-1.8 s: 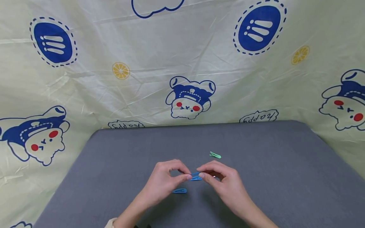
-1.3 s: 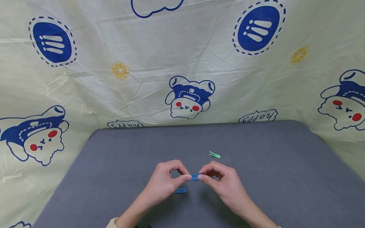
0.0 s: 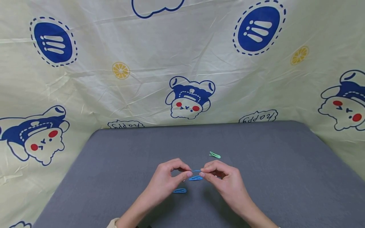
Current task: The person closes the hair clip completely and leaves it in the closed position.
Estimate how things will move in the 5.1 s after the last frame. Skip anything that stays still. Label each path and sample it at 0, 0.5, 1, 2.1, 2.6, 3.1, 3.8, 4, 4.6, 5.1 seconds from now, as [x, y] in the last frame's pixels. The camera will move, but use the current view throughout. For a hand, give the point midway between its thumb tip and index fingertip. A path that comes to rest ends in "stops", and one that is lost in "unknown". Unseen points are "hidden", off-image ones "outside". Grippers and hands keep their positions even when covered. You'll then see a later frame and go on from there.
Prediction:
blue snap hair clip: [196, 171] [196, 171] [197, 173] [199, 181] [199, 185] [198, 186] [198, 188] stops
left hand: [199, 172] [198, 172] [198, 174] [199, 182] [199, 187] [199, 188] [198, 190] [198, 190] [198, 190] [198, 178]
right hand: [207, 171] [206, 171] [205, 171] [207, 181] [207, 185] [207, 185] [207, 187] [207, 187] [208, 186] [211, 180]

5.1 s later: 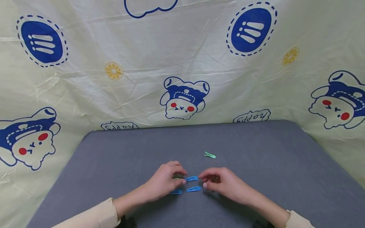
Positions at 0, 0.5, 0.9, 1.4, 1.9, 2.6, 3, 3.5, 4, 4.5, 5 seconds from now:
left hand: [193, 178] [194, 160] [195, 151] [203, 152] [205, 153] [205, 154] [205, 154] [204, 153] [201, 151] [201, 152] [201, 156]
right hand: [207, 180] [216, 170] [222, 160] [221, 155] [219, 154] [218, 156] [218, 156] [217, 154] [215, 151] [216, 150] [218, 153]

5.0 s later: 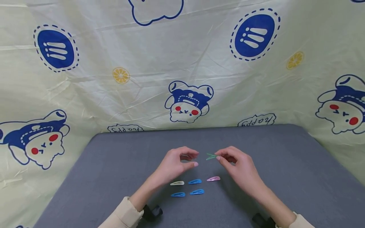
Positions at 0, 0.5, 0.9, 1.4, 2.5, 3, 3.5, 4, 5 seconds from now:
green snap hair clip: [212, 156] [212, 166] [209, 172] [208, 174] [208, 178] [208, 180] [210, 176] [209, 176] [218, 182]
left hand: [205, 159] [206, 167] [210, 173] [212, 175] [210, 178] [210, 180] [211, 178] [211, 178] [217, 184]
right hand: [222, 156] [222, 164] [219, 171] [217, 173] [217, 177] [218, 178] [220, 172] [219, 174] [226, 182]

